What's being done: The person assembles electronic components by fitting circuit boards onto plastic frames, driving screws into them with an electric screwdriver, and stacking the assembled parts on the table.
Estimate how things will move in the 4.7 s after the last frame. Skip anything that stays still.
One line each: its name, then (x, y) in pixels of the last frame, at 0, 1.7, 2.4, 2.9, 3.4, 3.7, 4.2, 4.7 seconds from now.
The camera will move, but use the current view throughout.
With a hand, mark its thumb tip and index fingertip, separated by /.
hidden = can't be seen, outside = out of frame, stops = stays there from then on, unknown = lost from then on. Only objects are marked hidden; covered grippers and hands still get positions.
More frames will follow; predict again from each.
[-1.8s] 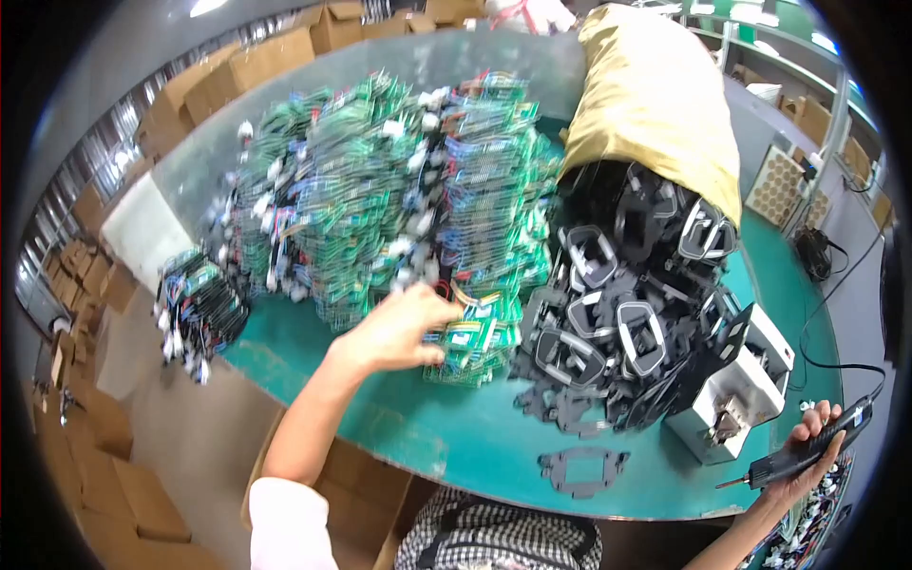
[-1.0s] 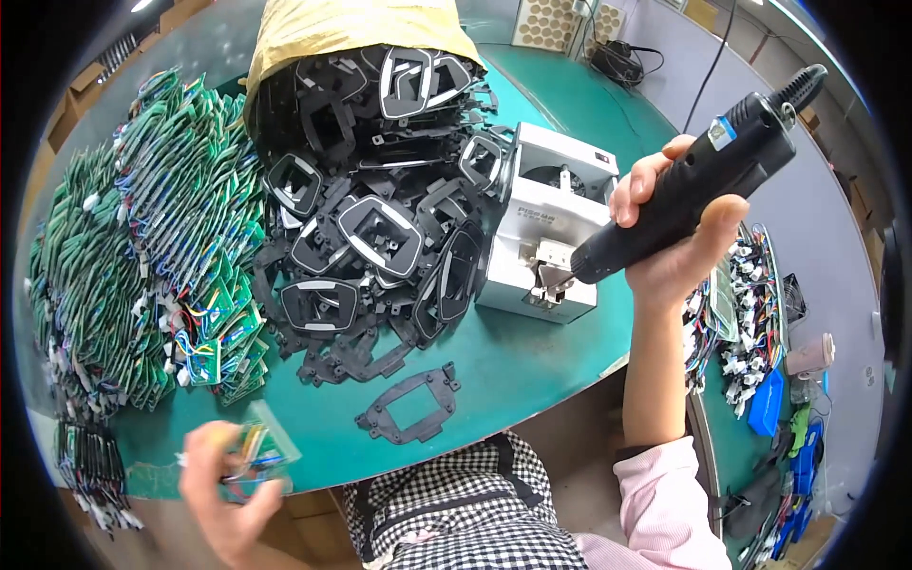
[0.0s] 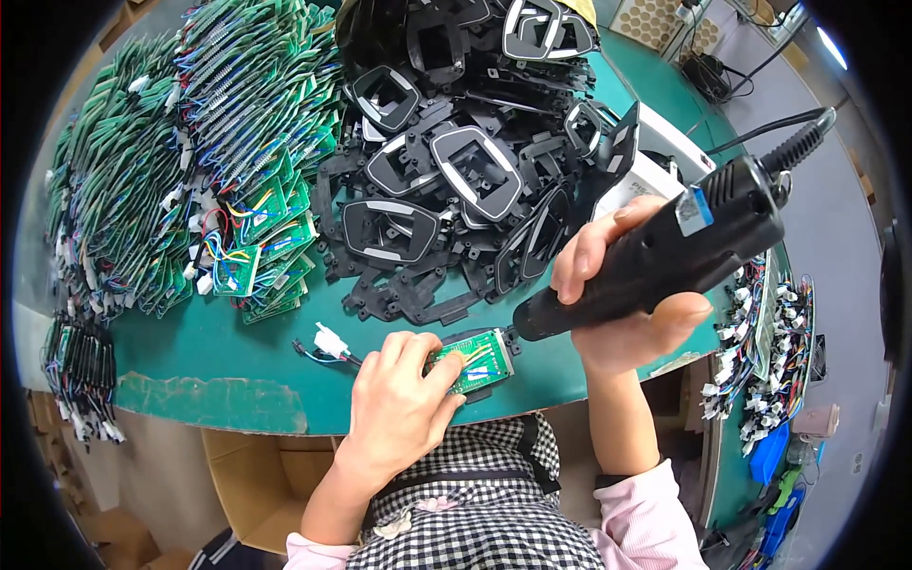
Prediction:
black electric screwdriver: (653, 256) (683, 299) (673, 336) (797, 226) (619, 332) (578, 355) (562, 409) (800, 217)
green circuit board with wires: (472, 362) (488, 352) (488, 351) (487, 358) (485, 349) (471, 353) (480, 356) (490, 358)
black plastic frame: (475, 366) (490, 358) (490, 357) (488, 364) (486, 357) (487, 359) (489, 362) (492, 365)
left hand: (454, 399)/(457, 363) (466, 388)/(449, 367) (469, 386)/(457, 364) (457, 397)/(456, 369) (461, 372)/(459, 354) (459, 373)/(458, 357) (460, 376)/(459, 353) (465, 396)/(451, 354)
right hand: (720, 319)/(617, 201) (749, 367)/(651, 259) (685, 426)/(592, 314) (820, 278)/(744, 177) (700, 434)/(583, 282) (616, 475)/(527, 311) (492, 490)/(451, 390) (828, 279)/(762, 171)

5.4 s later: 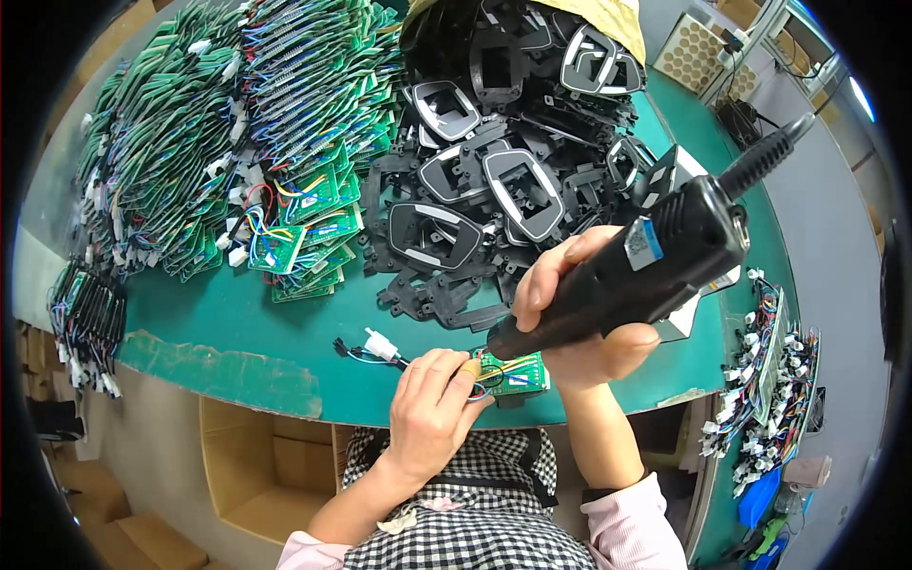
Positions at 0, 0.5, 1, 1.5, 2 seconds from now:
black electric screwdriver: (624, 278) (653, 283) (642, 282) (615, 294) (596, 317)
left hand: (483, 400)/(476, 371) (474, 356)/(467, 347) (470, 353)/(462, 349) (465, 352)/(467, 344) (470, 352)/(469, 339)
right hand: (665, 346)/(570, 241) (707, 356)/(602, 234) (689, 356)/(586, 242) (628, 385)/(550, 262) (588, 405)/(526, 295)

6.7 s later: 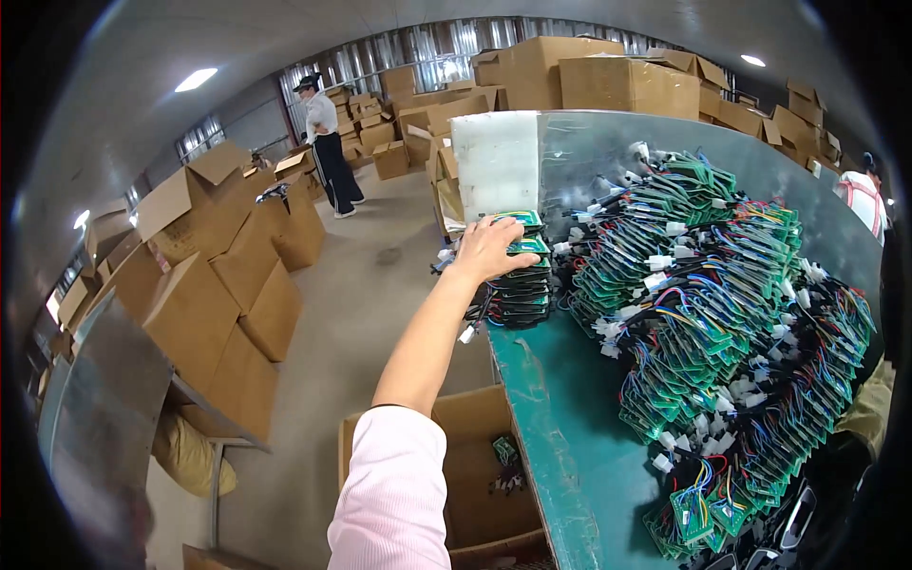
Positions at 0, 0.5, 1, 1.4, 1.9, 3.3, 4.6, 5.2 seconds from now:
green circuit board with wires: (524, 239) (514, 241) (547, 239) hidden hidden hidden hidden hidden
black plastic frame: (524, 251) (514, 254) (545, 251) hidden hidden hidden hidden hidden
green circuit board with wires: (691, 514) (691, 514) (691, 514) (691, 514) (691, 514) (701, 489) outside outside
left hand: (534, 262)/(519, 238) (522, 263)/(506, 238) (535, 249)/(531, 220) (617, 329)/(625, 293) outside (665, 506)/(708, 440) outside outside

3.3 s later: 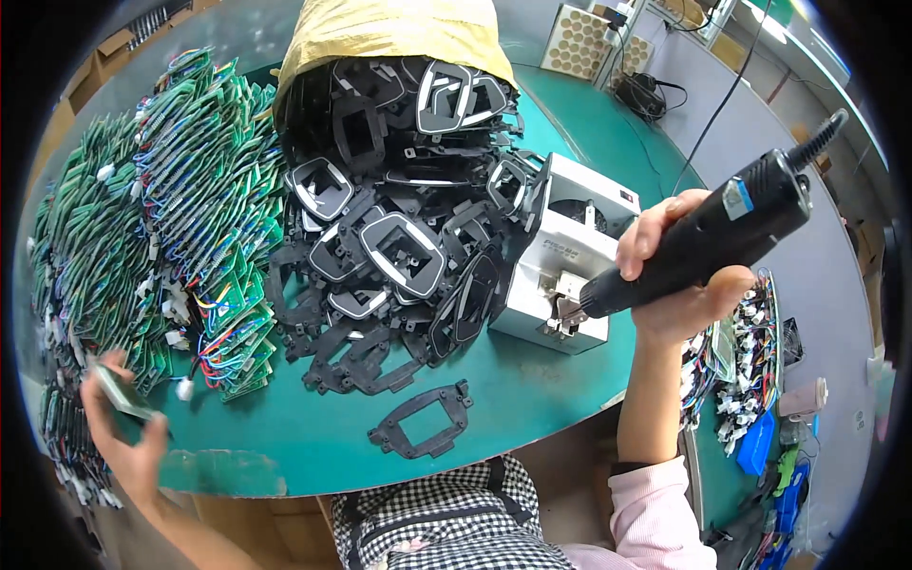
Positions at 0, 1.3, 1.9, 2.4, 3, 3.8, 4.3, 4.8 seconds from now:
black electric screwdriver: (695, 239) (514, 321) (664, 287) (600, 342) (561, 373) (694, 256) (532, 381) (505, 437)
green circuit board with wires: (125, 390) (433, 416) (451, 411) (452, 409) (439, 408) (452, 411) (444, 409) (434, 409)
black plastic frame: (422, 420) (419, 419) (452, 417) (449, 413) (440, 413) (459, 422) (432, 423) (422, 423)
left hand: (155, 418)/(108, 362) (419, 458)/(416, 417) (434, 445)/(430, 416) (432, 442)/(426, 418) (426, 438)/(419, 417) (434, 444)/(427, 417) (417, 426)/(426, 411) (417, 424)/(427, 412)
right hand: (762, 287)/(671, 202) (558, 390)/(475, 300) (662, 361)/(572, 257) (663, 401)/(567, 318) (540, 370)/(481, 383) (737, 311)/(652, 220) (609, 453)/(489, 363) (527, 507)/(447, 424)

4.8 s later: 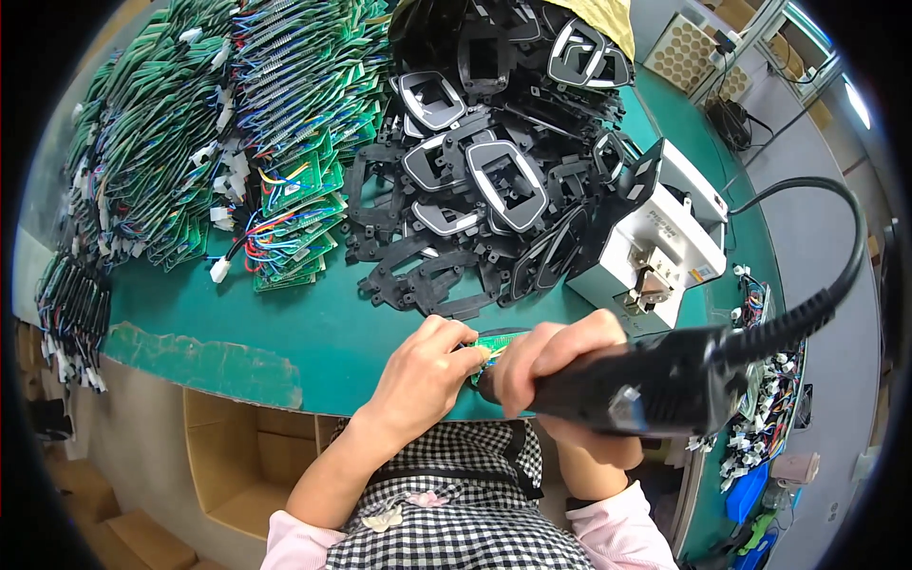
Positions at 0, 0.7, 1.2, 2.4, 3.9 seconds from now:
black electric screwdriver: (613, 385) (604, 376) (601, 380) hidden (624, 288)
green circuit board with wires: (490, 355) (488, 353) (494, 353) (524, 365) (498, 367)
black plastic frame: (492, 362) (489, 361) (494, 361) hidden (501, 378)
left hand: (467, 367)/(481, 356) (464, 367)/(480, 355) (470, 365)/(485, 354) (498, 374)/(487, 333) (471, 399)/(463, 353)
right hand: (624, 466)/(543, 362) (626, 490)/(538, 356) (601, 485)/(534, 356) unknown

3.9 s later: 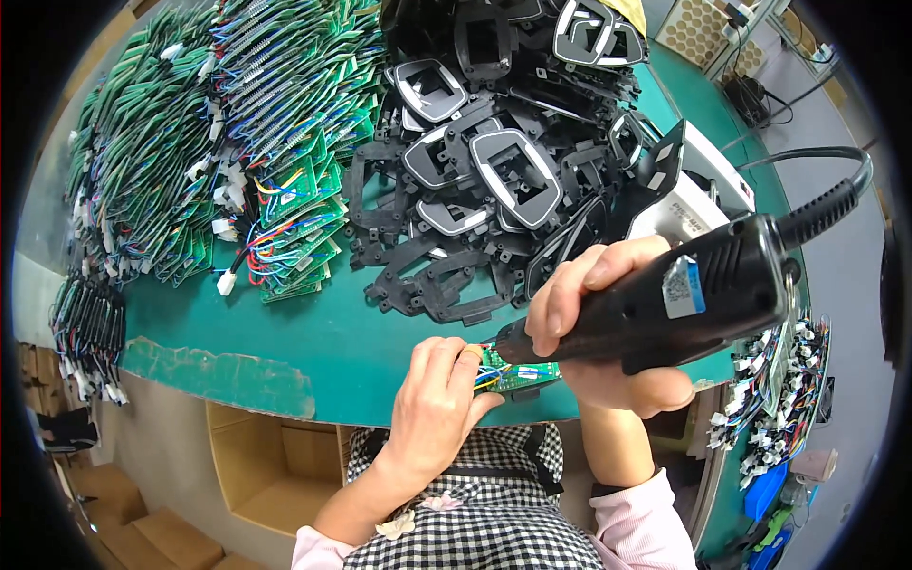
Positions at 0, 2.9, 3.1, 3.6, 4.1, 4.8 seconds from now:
black electric screwdriver: (648, 302) (769, 384) (781, 364) (770, 375) (762, 378) (762, 369)
green circuit board with wires: (516, 368) (83, 280) (74, 300) (69, 298) stops
black plastic frame: (519, 379) (88, 287) (80, 306) (75, 304) stops
black plastic frame: (413, 275) (413, 275) (413, 275) (432, 266) (426, 293) (496, 373)
left hand: (489, 400)/(479, 355) (76, 299)/(72, 292) (60, 321)/(54, 308) (429, 313)/(424, 271) (406, 315)/(402, 296) (273, 250)/(264, 233)
right hand: (690, 414)/(592, 260) (823, 418)/(811, 338) (832, 412)/(799, 330) (827, 426)/(790, 348) (810, 409)/(777, 345) (809, 398)/(775, 339)

